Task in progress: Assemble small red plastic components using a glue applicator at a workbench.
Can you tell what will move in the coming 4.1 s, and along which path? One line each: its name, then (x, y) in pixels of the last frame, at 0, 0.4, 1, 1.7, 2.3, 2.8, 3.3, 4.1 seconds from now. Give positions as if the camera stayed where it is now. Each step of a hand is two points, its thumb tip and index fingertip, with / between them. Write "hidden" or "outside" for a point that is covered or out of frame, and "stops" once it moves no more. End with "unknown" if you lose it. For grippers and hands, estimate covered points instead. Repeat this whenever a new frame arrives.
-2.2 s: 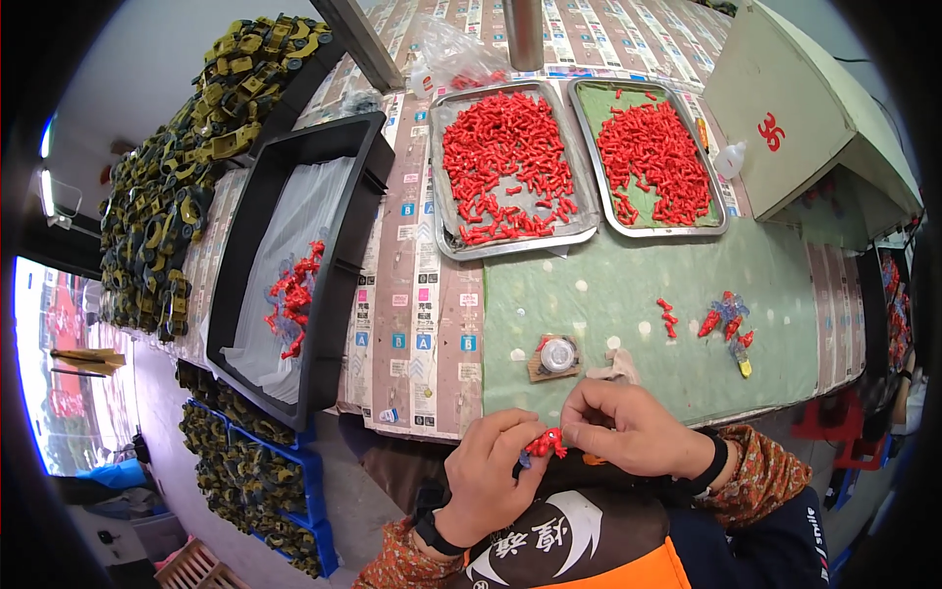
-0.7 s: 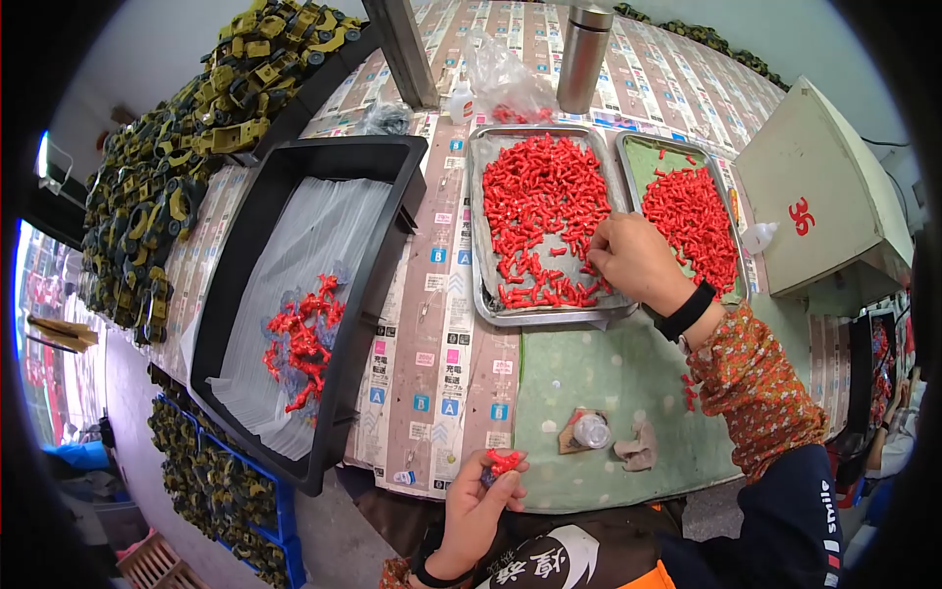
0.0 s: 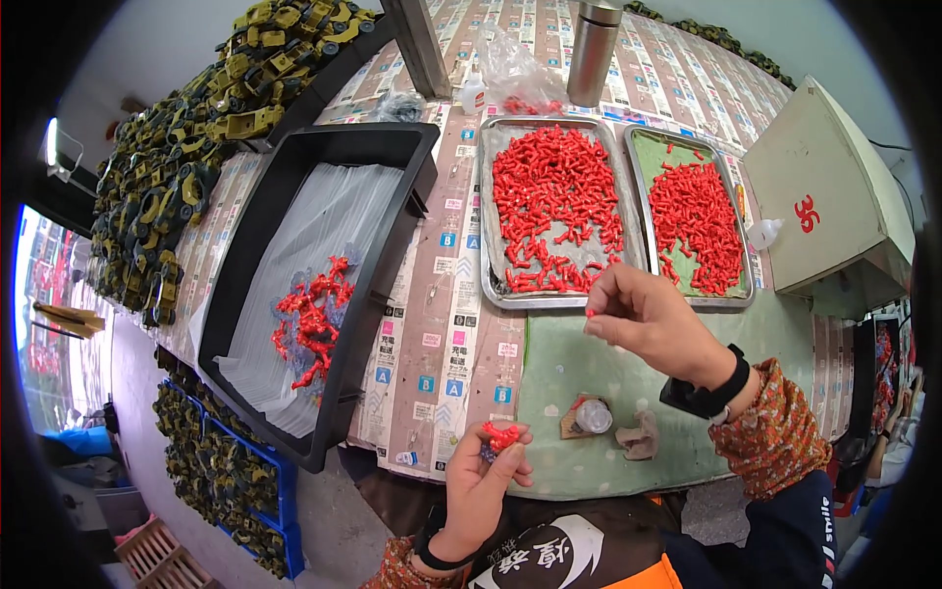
red toy figure with translucent blue base: (500, 437) (538, 428) (542, 453) (552, 469) (551, 470) (550, 470) (561, 492) (550, 497)
small red plastic limb piece: (592, 314) (580, 426) (576, 460) (620, 424) (607, 418) (620, 436) (612, 454) (618, 413)
left hand: (515, 446)/(514, 428) (555, 438)/(553, 420) (562, 463)/(562, 450) (554, 483)/(562, 465) (550, 485)/(555, 466) (550, 483)/(559, 462) (562, 500)/(569, 475) (556, 502)/(557, 479)
right hand: (591, 323)/(599, 311) (588, 436)/(589, 418) (580, 471)/(587, 453) (632, 431)/(631, 422) (628, 433)/(617, 419) (633, 430)/(631, 436) (623, 452)/(626, 452) (629, 420)/(637, 418)

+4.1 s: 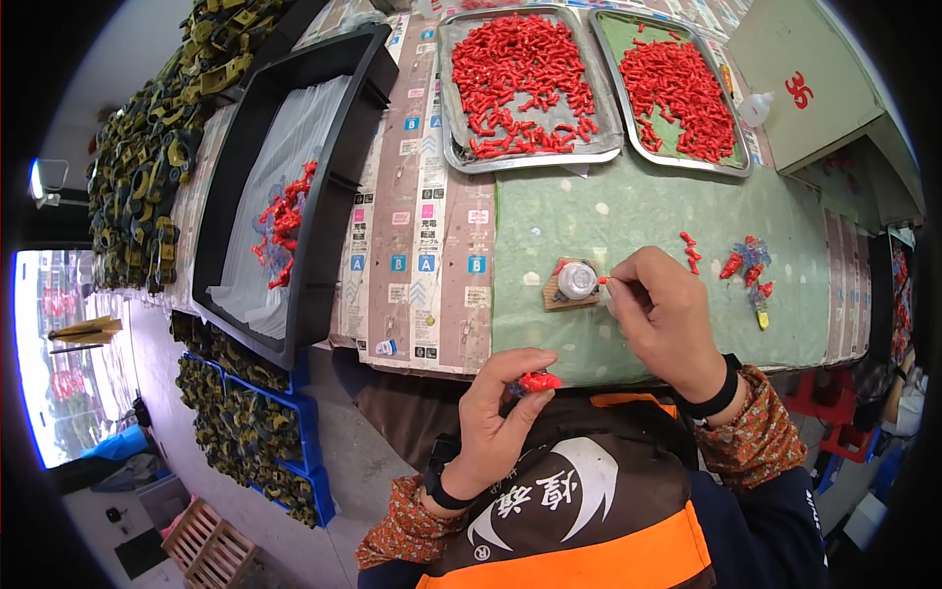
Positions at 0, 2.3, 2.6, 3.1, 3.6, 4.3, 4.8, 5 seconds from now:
red toy figure with translucent blue base: (537, 383) (545, 413) (545, 414) (548, 412) (547, 412) (548, 412) (544, 405) (544, 404)
small red plastic limb piece: (603, 280) (562, 400) stops
left hand: (544, 390)/(544, 361) (529, 399)/(539, 394) (531, 399)/(542, 392) (543, 399)/(552, 385) (552, 409)/(549, 389) stops
right hand: (618, 288)/(626, 284) (579, 404)/(583, 391) (579, 405)/(582, 391) (586, 399)/(591, 391) (578, 394)/(587, 387) (582, 398)/(588, 396) (577, 393)/(593, 400) (577, 389)/(590, 398)

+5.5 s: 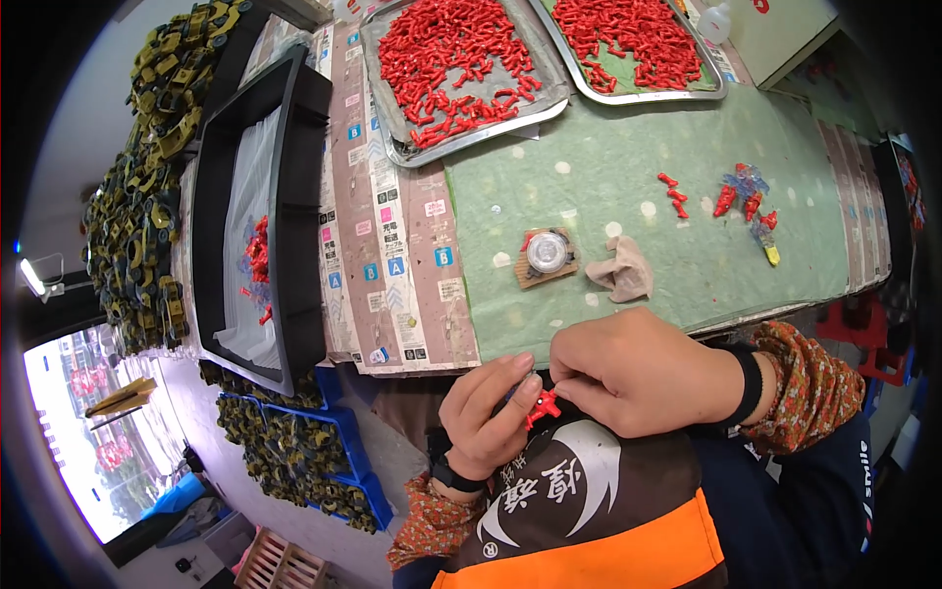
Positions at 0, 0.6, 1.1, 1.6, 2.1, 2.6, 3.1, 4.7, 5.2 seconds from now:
red toy figure with translucent blue base: (543, 405) (550, 416) (556, 415) (553, 408) (554, 403) (538, 378) (542, 381) hidden (546, 389)
small red plastic limb piece: (552, 395) (555, 405) (561, 407) (558, 397) (564, 377) (567, 367) (555, 369) (553, 380) (553, 380)
left hand: (536, 387)/(533, 378) (529, 395)/(536, 404) (540, 400)/(538, 406) (534, 387)/(534, 397) (531, 387)/(539, 392) (539, 402)/(527, 351) (524, 373)/(540, 369) unknown
right hand: (570, 390)/(572, 375) (576, 406)/(582, 391) (577, 397)/(586, 392) (574, 397)/(578, 382) (559, 410)/(561, 387) (567, 391)/(562, 363) (575, 375)/(570, 357) (569, 382)/(581, 372) (571, 382)/(583, 374)

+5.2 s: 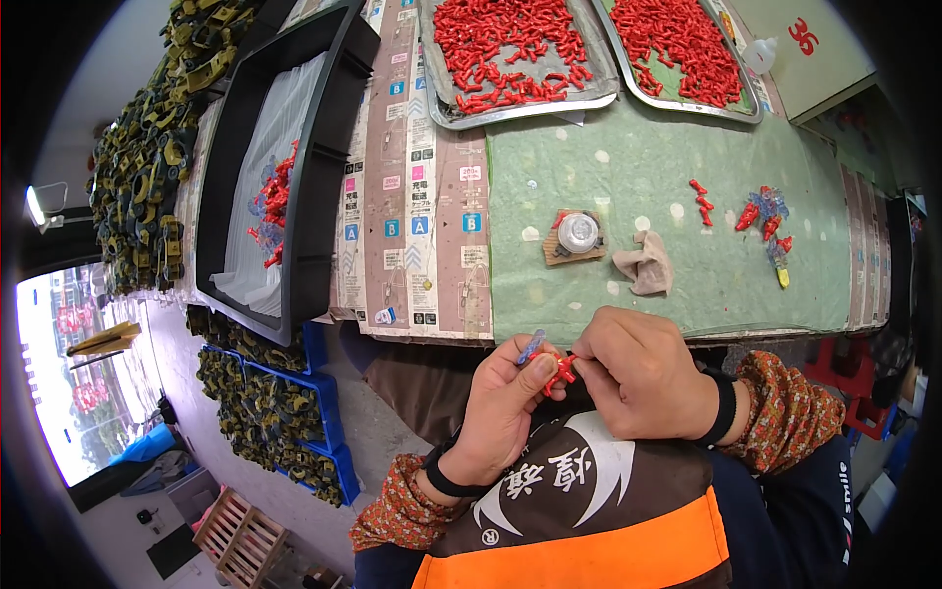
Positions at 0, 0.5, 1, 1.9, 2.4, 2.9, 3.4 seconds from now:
red toy figure with translucent blue base: (558, 370) (558, 370) (558, 369) (535, 358) (549, 373) (549, 379) (550, 380)
left hand: (546, 356)/(553, 354) (546, 354)/(551, 352) (544, 354)/(551, 349) (547, 371)/(527, 342) (535, 385)/(551, 397) (542, 396)/(553, 407) (542, 398)/(551, 408)
right hand: (587, 364)/(602, 356) (585, 363)/(600, 356) (586, 362)/(598, 354) (589, 359)/(590, 332) (584, 378)/(582, 356) (587, 383)/(586, 365) (587, 386)/(588, 370)

